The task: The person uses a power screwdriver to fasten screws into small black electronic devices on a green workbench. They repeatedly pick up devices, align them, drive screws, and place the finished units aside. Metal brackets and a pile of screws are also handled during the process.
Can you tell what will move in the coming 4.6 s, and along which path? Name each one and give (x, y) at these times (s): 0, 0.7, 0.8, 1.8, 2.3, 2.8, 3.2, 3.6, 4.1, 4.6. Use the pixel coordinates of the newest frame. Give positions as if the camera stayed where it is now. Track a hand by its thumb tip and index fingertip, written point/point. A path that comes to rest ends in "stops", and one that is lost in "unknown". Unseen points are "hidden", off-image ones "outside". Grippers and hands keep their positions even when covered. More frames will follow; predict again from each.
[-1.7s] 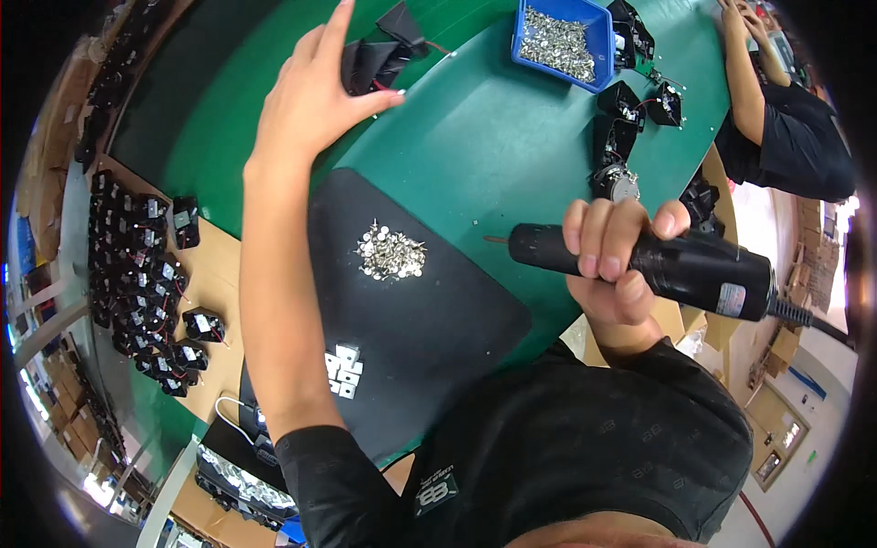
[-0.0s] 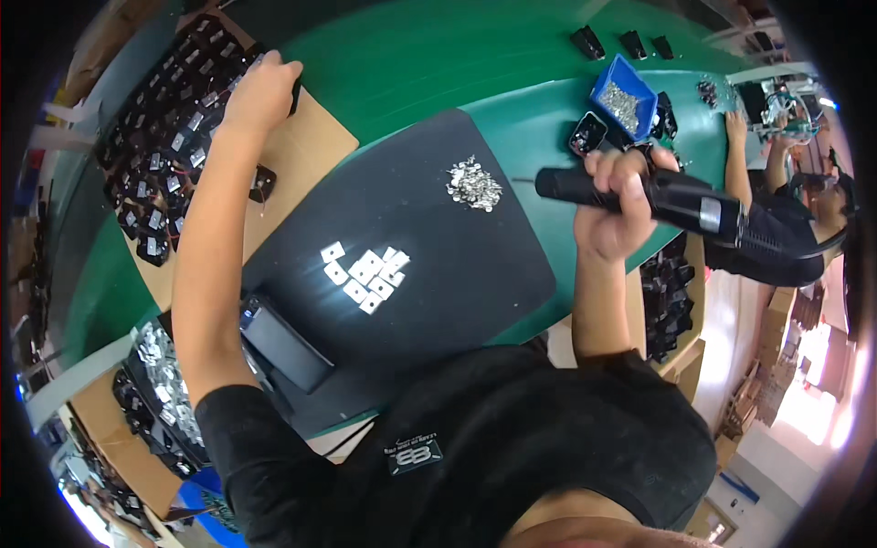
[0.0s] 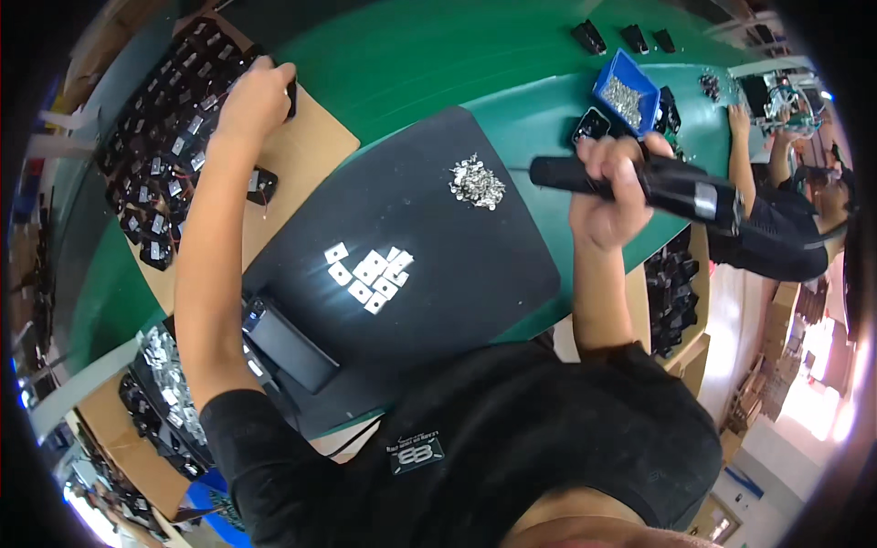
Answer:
black power screwdriver: (637, 184) (619, 169) (621, 167) (588, 200) (540, 185) (530, 185) (537, 182) (550, 182) (558, 191) (560, 198)
black device with red wire: (281, 88) (251, 183) stops
black power bank: (290, 345) (290, 345) (290, 345) (274, 307) (291, 306) (309, 304) (323, 303) (336, 315) (302, 321) (301, 354)
small black box with fan and label: hidden (238, 365) (238, 365) (238, 365) (238, 365) (238, 365) (238, 365) (238, 365) (183, 424) hidden
short white cable: (202, 290) (202, 290) (202, 290) (211, 279) (228, 253) (250, 224) (268, 202) (274, 200) (214, 284) (202, 339)
black cable: (354, 438) (354, 438) (354, 438) (354, 438) (354, 438) (354, 438) (344, 436) (336, 435) (325, 432) (295, 452)
small silver screw: hidden hidden hidden (479, 228) (447, 220) (446, 225) (443, 222) (450, 223) (461, 224) (465, 228)
left hand: (285, 93)/(288, 78) (327, 264)/(313, 235) (335, 278)/(323, 252) (320, 357)/(279, 333) (272, 393)/(240, 373) (285, 388)/(260, 373) (337, 347)/(326, 335) (269, 310)/(209, 278) (230, 395)/(166, 398) (207, 472)/(160, 450)
right hand: (620, 170)/(650, 133) (629, 161)/(645, 117) (635, 166)/(647, 119) (629, 200)/(628, 158) (575, 173)/(574, 124) (564, 170)/(558, 119) (574, 176)/(571, 122) (590, 176)/(584, 125) (603, 187)/(604, 143) (609, 193)/(604, 153)

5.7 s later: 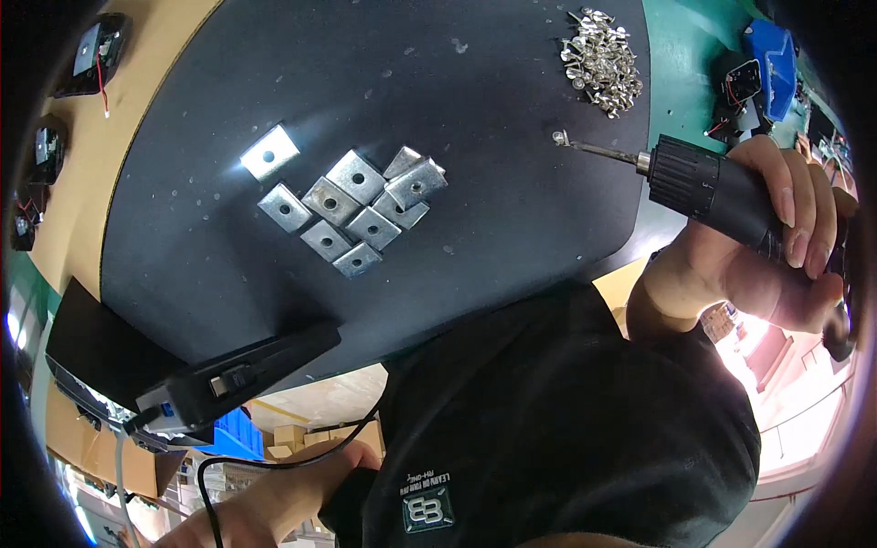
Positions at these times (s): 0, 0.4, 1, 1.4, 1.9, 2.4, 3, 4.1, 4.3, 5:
black power screwdriver: (756, 210) (765, 211) (764, 202) (761, 200) (757, 201) (757, 207) (745, 189) (740, 190) (742, 194) (743, 200)
black power bank: (240, 377) (240, 377) (240, 377) (240, 377) (226, 300) (204, 299) stops
small black box with fan and label: hidden (157, 500) (162, 381) (155, 363) (155, 363) (158, 351) (168, 393) (170, 395) (152, 439) (152, 510)
short white cable: (119, 486) (95, 401) (60, 311) (59, 306) (59, 306) (70, 243) (63, 250) (68, 242) (54, 282) (69, 358)
black cable: (267, 464) (301, 446) (323, 452) (323, 449) (323, 449) (320, 437) (312, 475) (309, 472) (298, 467) (312, 484)
left hand: (193, 547)/outside (187, 498)/(146, 508) (204, 373)/(118, 402) (196, 384)/(127, 417) (318, 315)/(247, 273) (192, 337)/(131, 335) (176, 438)/(111, 376) (163, 451)/(125, 365) (175, 503)/(118, 460) (184, 538)/outside
right hand: (827, 304)/(819, 272) (820, 283)/(818, 246) (812, 263)/(833, 211) (809, 256)/(827, 211) (801, 254)/(823, 210) (800, 256)/(822, 219) (805, 254)/(789, 227) (803, 247)/(791, 222) (807, 260)/(798, 227) (810, 270)/(789, 245)

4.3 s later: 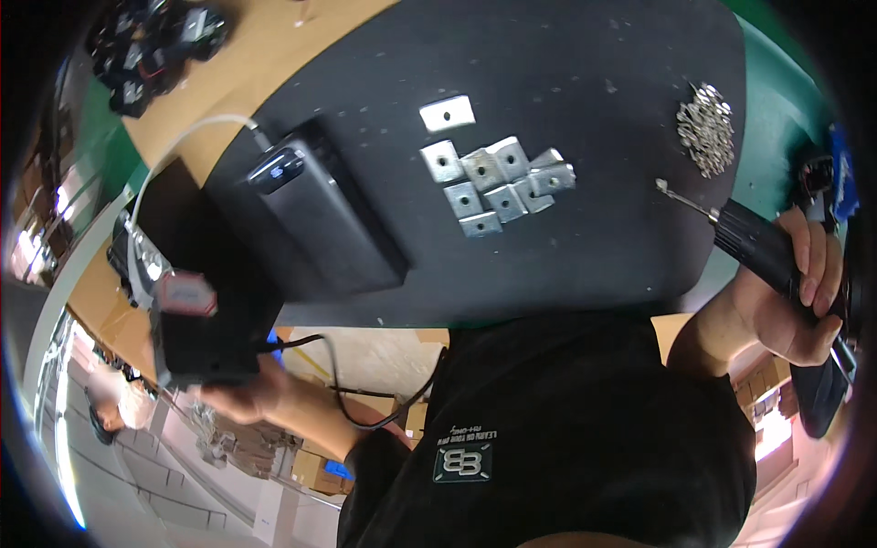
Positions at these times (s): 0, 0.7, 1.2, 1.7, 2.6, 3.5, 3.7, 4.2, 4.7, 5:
black power screwdriver: (792, 269) (791, 274) (788, 263) (784, 264) (826, 322) (828, 325) (827, 301) (806, 284) (808, 307) (813, 316)
small black box with fan and label: (206, 332) (180, 392) (213, 317) (222, 301) (250, 261) stops
short white cable: (158, 162) (155, 229) (149, 173) (152, 168) (191, 139) stops
black cable: (340, 400) (349, 418) (351, 398) (351, 395) (356, 388) (406, 414) (423, 487) (363, 428) (358, 445) (447, 478)
small silver screw: (660, 185) (656, 188) (659, 188) (658, 190) (754, 220) hidden hidden hidden hidden hidden
left hand: (203, 395)/(157, 341) (203, 426)/(129, 425) (221, 361)/(151, 348) (235, 332)/(158, 324) (230, 252)/(196, 233) (587, 189)/(614, 176) (426, 262)/(432, 256) (463, 395)/(465, 374) (459, 369)/(458, 351) (452, 350)/(448, 336)
right hand: (830, 340)/(831, 312) (830, 349)/(819, 325) (830, 337)/(824, 314) (827, 336)/(819, 315) unknown

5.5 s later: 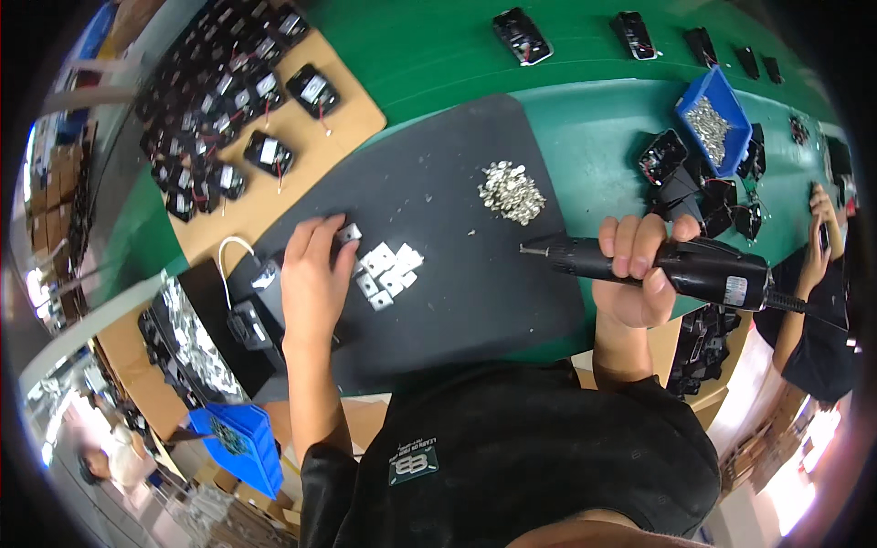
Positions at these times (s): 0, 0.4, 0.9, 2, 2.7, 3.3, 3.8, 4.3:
black power screwdriver: (660, 266) (672, 266) (678, 257) (661, 281) (648, 289) (639, 289) (557, 227) (534, 209)
black device with red wire: (522, 36) (522, 36) (522, 36) (522, 36) (522, 36) (522, 36) (439, 214) (436, 211)
square metal bracket: (348, 233) (406, 157) (501, 39) (428, 202) (428, 202) (435, 202) stops
small silver screw: hidden hidden hidden hidden (502, 268) (488, 257) (424, 199) hidden
left hand: (346, 246)/(338, 222) (397, 167)/(387, 161) (501, 37)/(483, 29) (500, 282)/(503, 243) (506, 293)/(491, 266) (480, 302)/(432, 203) (444, 245)/(432, 172) (451, 244)/(443, 176)
right hand: (651, 281)/(682, 225) (640, 286)/(670, 234) (634, 284)/(665, 233) (693, 322)/(724, 253) (688, 340)/(722, 270) (672, 351)/(719, 283) (558, 283)/(603, 196) (516, 252)/(558, 190)

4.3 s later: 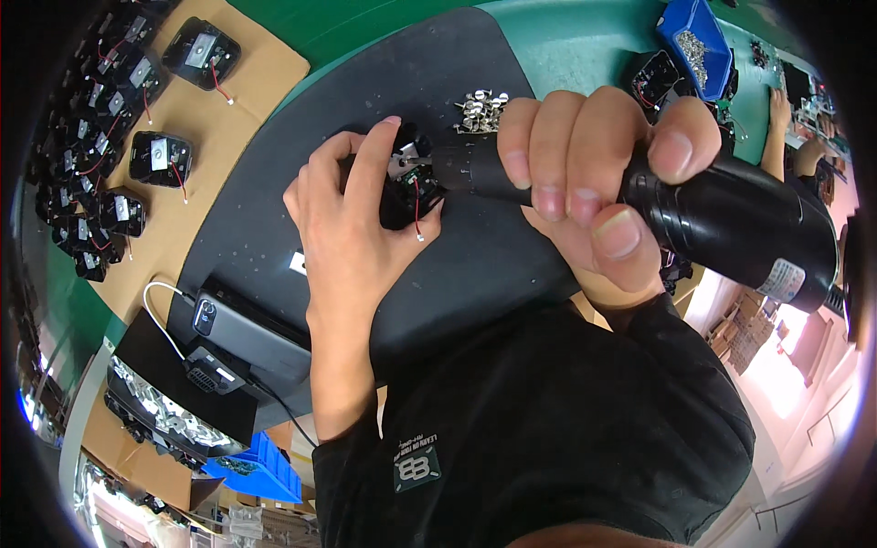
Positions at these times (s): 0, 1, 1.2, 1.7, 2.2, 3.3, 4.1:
black power screwdriver: (641, 192) (614, 197) (617, 240) (690, 259) (656, 210) (733, 228) (737, 206)
black device with red wire: (401, 175) (401, 173) (400, 172) (305, 240) (248, 229) (248, 217) (248, 217)
black device with red wire: outside outside outside outside outside outside (438, 122)
square metal bracket: (403, 160) (401, 158) (400, 159) (300, 228) (241, 209) stops
square metal bracket: hidden hidden hidden hidden hidden outside (380, 127)
small silver screw: hidden hidden hidden hidden (472, 202) (628, 202) (612, 170)
left hand: (417, 207)/(395, 125) (419, 209)/(396, 125) (419, 208)/(395, 125) (340, 253)/(276, 200) (286, 232)/(198, 207) outside (370, 121)/(353, 88)
right hand: (608, 255)/(690, 172) (583, 264)/(668, 211) (535, 275)/(630, 235) (716, 325)/(790, 258) (615, 219)/(669, 146) (694, 264)/(734, 212) (744, 251)/(768, 197)

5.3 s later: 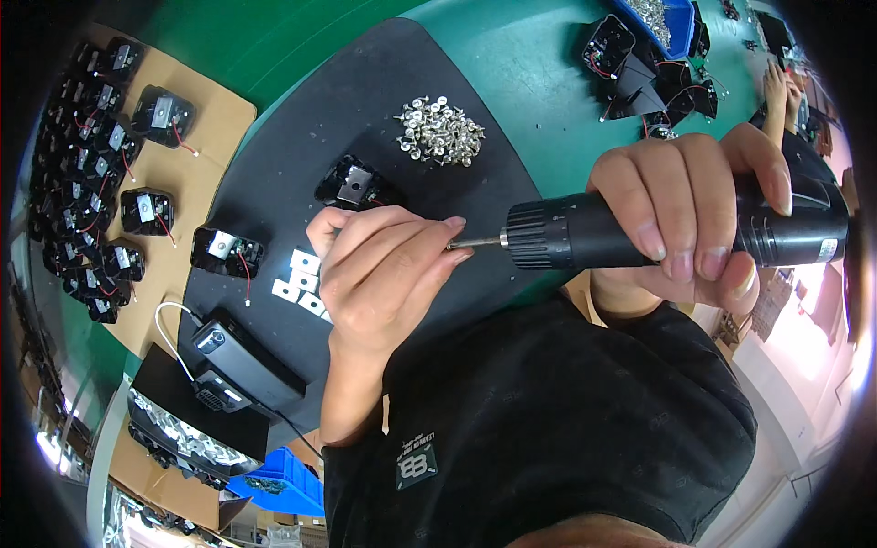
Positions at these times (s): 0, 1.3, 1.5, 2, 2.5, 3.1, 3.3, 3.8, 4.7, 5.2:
black power screwdriver: (678, 227) (501, 195) (529, 227) (654, 114) (674, 125) (685, 128) (701, 149) (706, 147) (671, 129) (709, 197)
black device with red wire: (356, 188) (373, 197) (372, 193) (219, 325) (224, 306) stops
black device with red wire: outside outside outside outside outside outside outside outside (386, 224) hidden
square metal bracket: (355, 184) (377, 177) (374, 175) (210, 315) (222, 308) stops
square metal bracket: hidden hidden hidden (287, 290) (294, 289) (315, 260) (339, 136) outside (382, 213) hidden
left hand: (463, 256)/(448, 231) (400, 219)/(363, 148) (398, 219)/(357, 148) (259, 317)/(180, 307) (289, 310)/(269, 282) (314, 261)/(298, 254) (340, 138)/(325, 130) outside (376, 219)/(360, 186) (456, 208)/(442, 173)
right hand: (734, 318)/(789, 220) (466, 268)/(527, 183) (465, 283)/(519, 225) (626, 114)/(690, 34) (696, 157)/(756, 60) (658, 174)/(694, 97) (636, 174)/(689, 101) (647, 181)/(689, 114) (668, 146)/(693, 69) (755, 242)/(789, 166)

